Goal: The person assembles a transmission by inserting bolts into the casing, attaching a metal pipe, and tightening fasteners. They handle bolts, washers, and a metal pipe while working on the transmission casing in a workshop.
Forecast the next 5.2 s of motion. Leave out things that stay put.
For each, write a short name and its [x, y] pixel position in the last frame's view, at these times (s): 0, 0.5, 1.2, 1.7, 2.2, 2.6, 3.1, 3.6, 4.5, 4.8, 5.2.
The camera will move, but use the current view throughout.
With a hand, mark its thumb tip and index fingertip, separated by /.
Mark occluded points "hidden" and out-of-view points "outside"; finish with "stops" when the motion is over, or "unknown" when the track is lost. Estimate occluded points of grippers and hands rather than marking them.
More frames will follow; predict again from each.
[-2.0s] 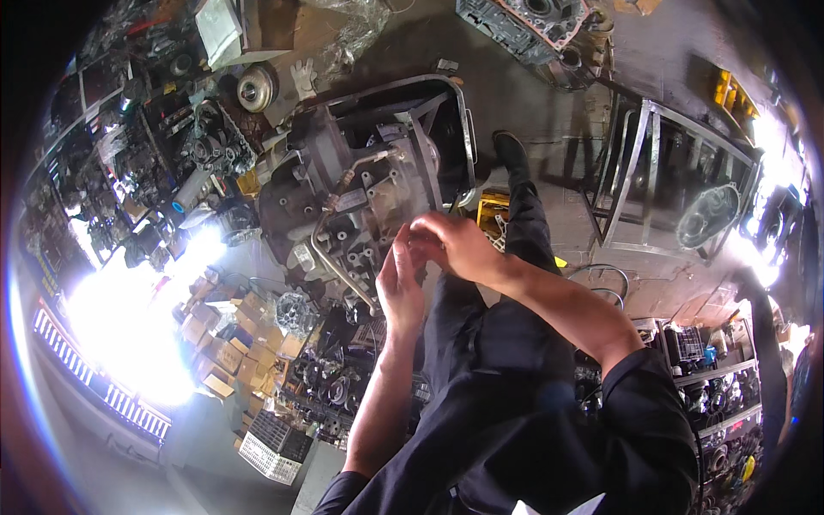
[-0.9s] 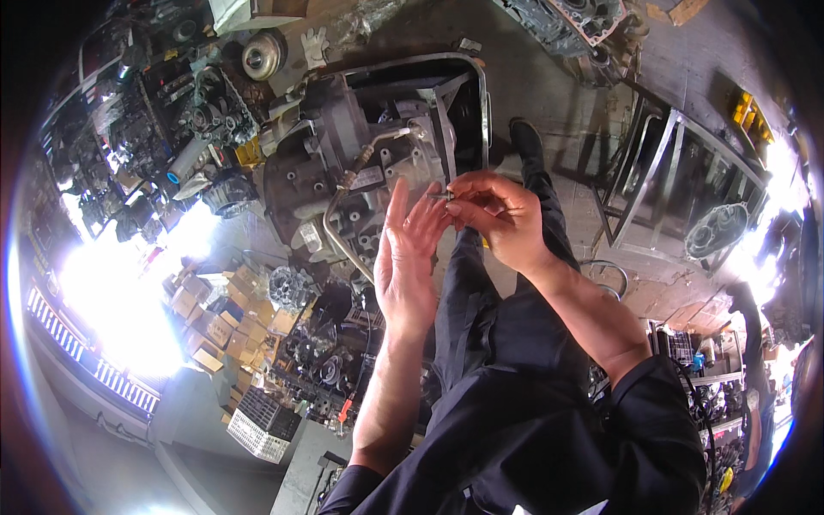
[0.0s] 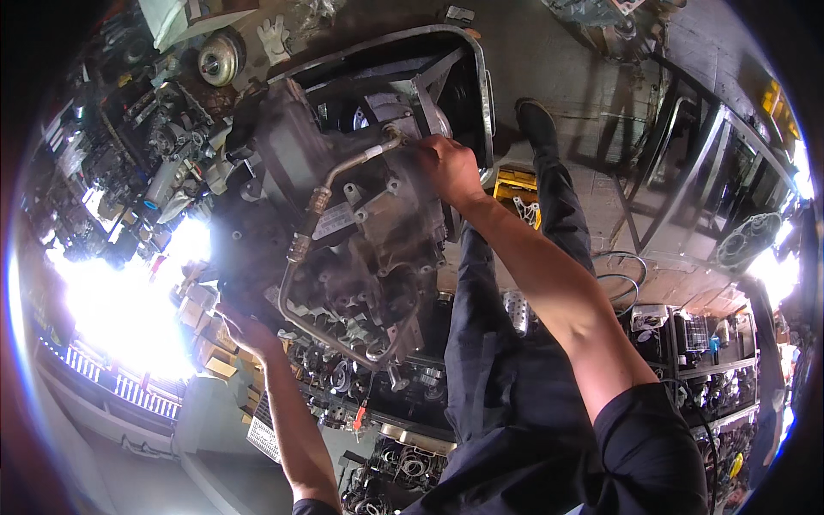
left hand: [216, 307]/[224, 292] [216, 309]/[228, 301] [217, 310]/[231, 302] [219, 311]/[231, 307] [217, 310]/[228, 302] [213, 304]/[221, 295] [201, 286]/[199, 258] [187, 276]/[190, 255] [184, 279]/[187, 255] [192, 282]/[191, 257] [190, 284]/[194, 256]
right hand: [419, 154]/[423, 143] [413, 155]/[419, 147] [412, 152]/[420, 148] [413, 150]/[420, 146] [412, 146]/[425, 144] [434, 147]/[435, 138] [452, 284]/[452, 281] [449, 243]/[444, 240] [437, 222]/[446, 216] stops

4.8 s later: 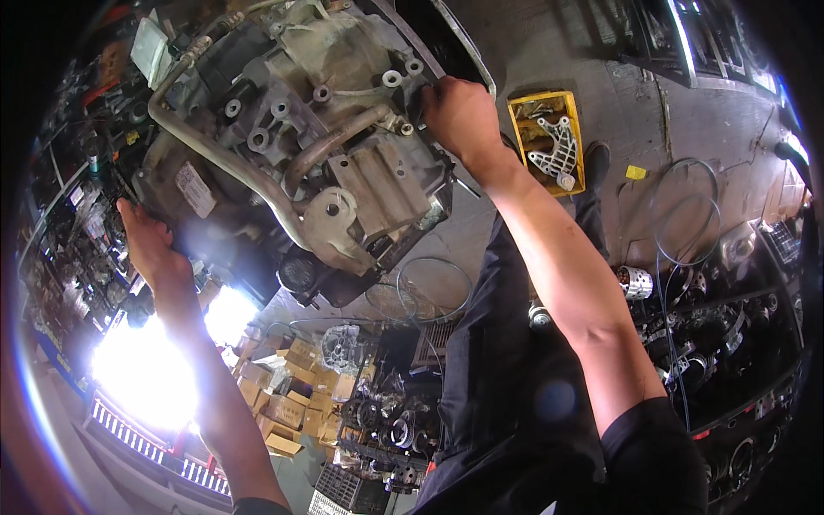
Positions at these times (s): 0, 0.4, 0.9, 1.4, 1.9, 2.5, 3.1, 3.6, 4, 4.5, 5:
small metal bolt: hidden hidden hidden hidden hidden [434, 98] [456, 102] [378, 1] [366, 18] [366, 22] outside
left hand: [123, 198]/[143, 202] [121, 203]/[146, 202] [123, 201]/[148, 203] [126, 204]/[154, 202] [130, 202]/[152, 208] [132, 202]/[152, 207] [138, 203]/[163, 195] [149, 221]/[168, 227] [148, 253]/[177, 253] [155, 262]/[178, 266] [156, 262]/[183, 276]
right hand: [427, 96]/[442, 95] [427, 93]/[441, 94] [429, 92]/[441, 96] [431, 96]/[444, 95] [430, 101]/[444, 94] [434, 100]/[445, 95] [454, 107]/[465, 102] [382, 3]/outside [372, 18]/[374, 16] [371, 24]/[374, 22] outside

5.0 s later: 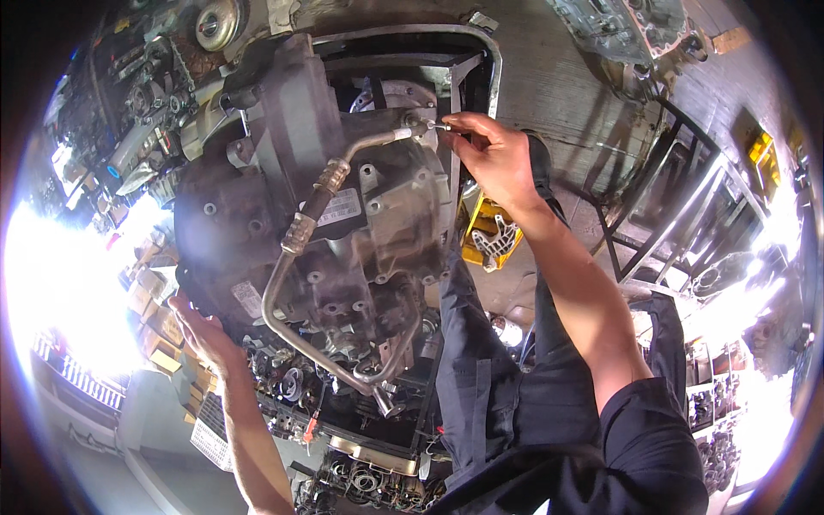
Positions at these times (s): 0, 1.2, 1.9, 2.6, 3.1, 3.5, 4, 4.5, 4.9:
small metal bolt: [440, 126] [452, 137] [434, 126] [424, 138] hidden hidden hidden hidden hidden
left hand: [170, 303]/[178, 292] [171, 303]/[180, 301] [172, 302]/[179, 300] [173, 303]/[179, 301] [171, 301]/[180, 298] [172, 299]/[180, 295] [169, 298]/[174, 296] [168, 290]/[174, 283] [159, 277]/[164, 264]
right hand: [448, 137]/[447, 120] [453, 144]/[452, 125] [436, 134]/[437, 121] [432, 147]/[431, 135] [423, 140]/[432, 140] [421, 144]/[428, 139] [423, 134]/[432, 137] [424, 133]/[433, 138] [492, 254]/[485, 240]

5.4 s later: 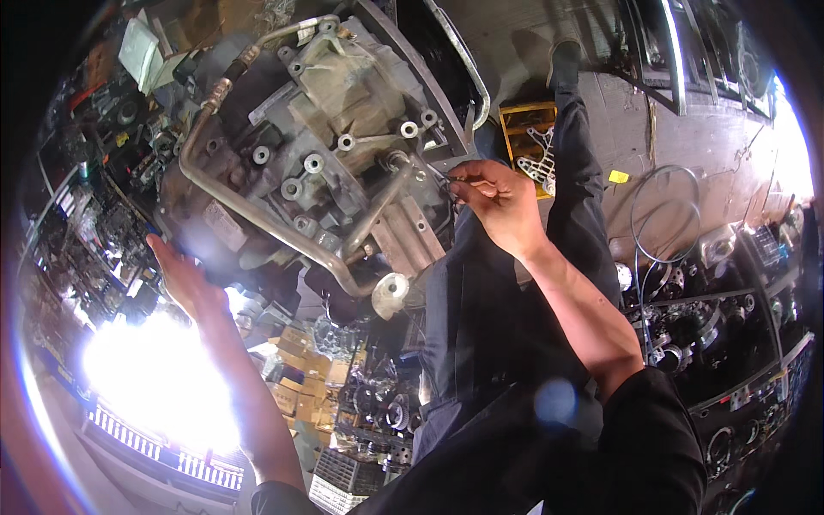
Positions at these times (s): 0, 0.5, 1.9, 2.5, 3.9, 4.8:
small metal bolt: [448, 182] [463, 187] [448, 167] [430, 139] [434, 130] [433, 130]
left hand: [149, 236]/[166, 243] [148, 231]/[166, 235] [154, 242]/[145, 235] [173, 265]/[147, 241] [142, 241]/[162, 244] [148, 247]/[150, 242]
right hand: [461, 191]/[459, 177] [469, 197]/[470, 183] [451, 176]/[453, 165] [441, 143]/[434, 131] [435, 138]/[443, 133] [433, 143]/[441, 138]

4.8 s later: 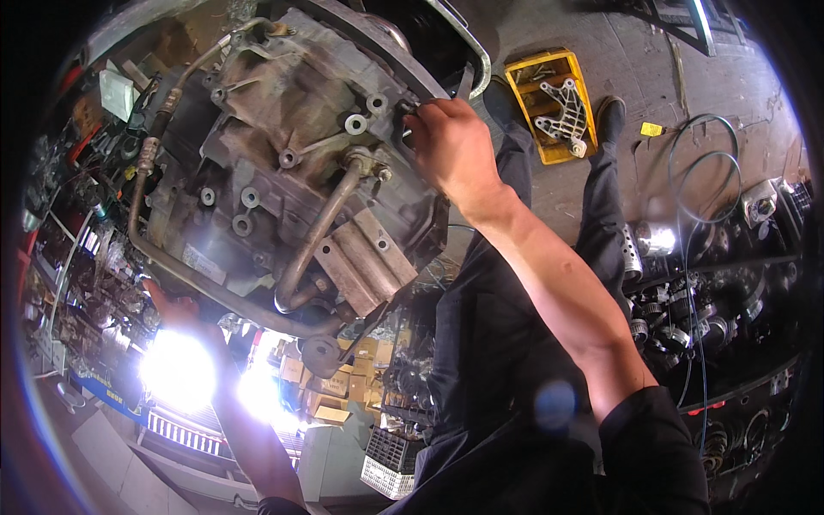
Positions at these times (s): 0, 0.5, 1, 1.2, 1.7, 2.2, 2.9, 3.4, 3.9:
right hand: [413, 125]/[421, 116] [410, 116]/[423, 111] [412, 117]/[420, 107] [408, 116]/[421, 108] [405, 113]/[423, 115] [404, 118]/[417, 110] [400, 119]/[414, 112] [401, 121]/[415, 113] [434, 121]/[446, 115]

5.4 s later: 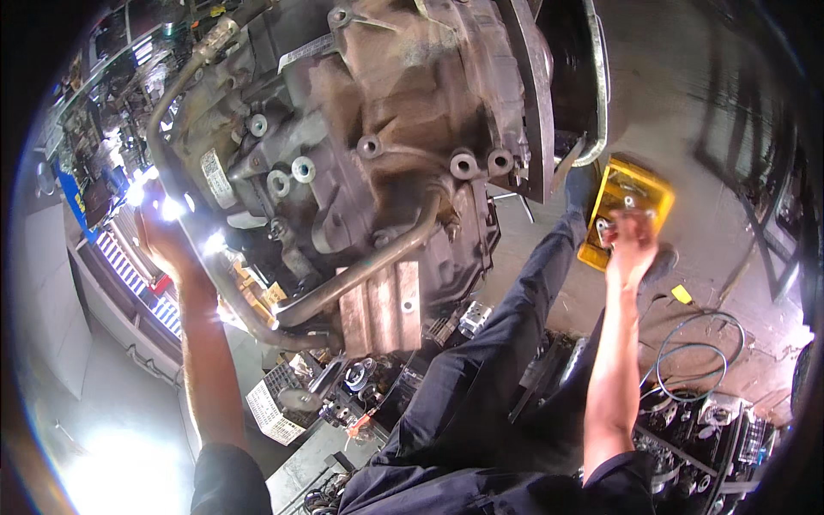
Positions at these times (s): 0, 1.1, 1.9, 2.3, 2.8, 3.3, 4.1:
left hand: [169, 198]/[155, 182] [367, 373]/[303, 282] [242, 352]/[299, 292] [219, 348]/[271, 299] [234, 360]/[301, 317] [295, 337]/[301, 294] [343, 341]/[304, 305]
right hand: [624, 214]/[619, 212] [439, 353]/[433, 297] [434, 350]/[422, 295] [422, 352]/[416, 291] [430, 351]/[425, 292] [400, 365]/[423, 288] [414, 345]/[425, 306]

